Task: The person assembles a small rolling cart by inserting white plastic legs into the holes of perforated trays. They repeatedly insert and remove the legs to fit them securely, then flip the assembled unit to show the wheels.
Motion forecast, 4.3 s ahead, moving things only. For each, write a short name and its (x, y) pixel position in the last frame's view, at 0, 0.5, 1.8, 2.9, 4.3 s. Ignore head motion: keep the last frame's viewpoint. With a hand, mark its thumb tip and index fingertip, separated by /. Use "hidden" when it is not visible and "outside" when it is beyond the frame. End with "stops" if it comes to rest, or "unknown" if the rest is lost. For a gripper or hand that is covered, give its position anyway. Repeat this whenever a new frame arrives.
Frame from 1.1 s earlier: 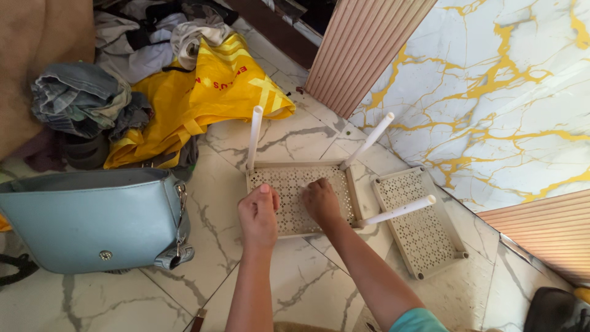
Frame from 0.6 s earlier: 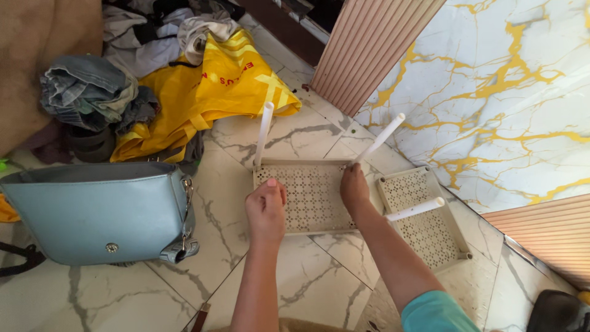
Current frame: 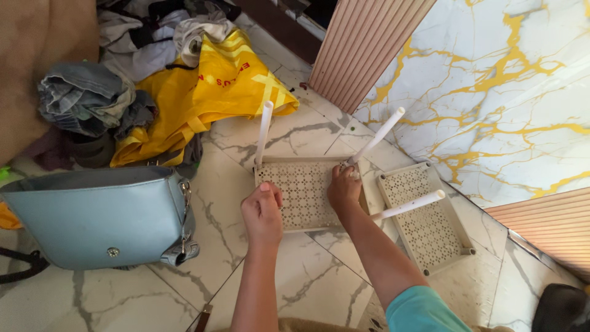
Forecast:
small crumpled white wipe: (350, 170) (355, 172) (322, 196) hidden (284, 177)
left hand: (262, 182)/(276, 202) (264, 182)/(279, 201) (261, 180)/(276, 201) (281, 188)/(288, 209) (285, 181)/(288, 206)
right hand: (337, 182)/(341, 166) (341, 184)/(347, 168) (325, 186)/(323, 186) (291, 203)/(289, 198) (288, 179)/(285, 175)

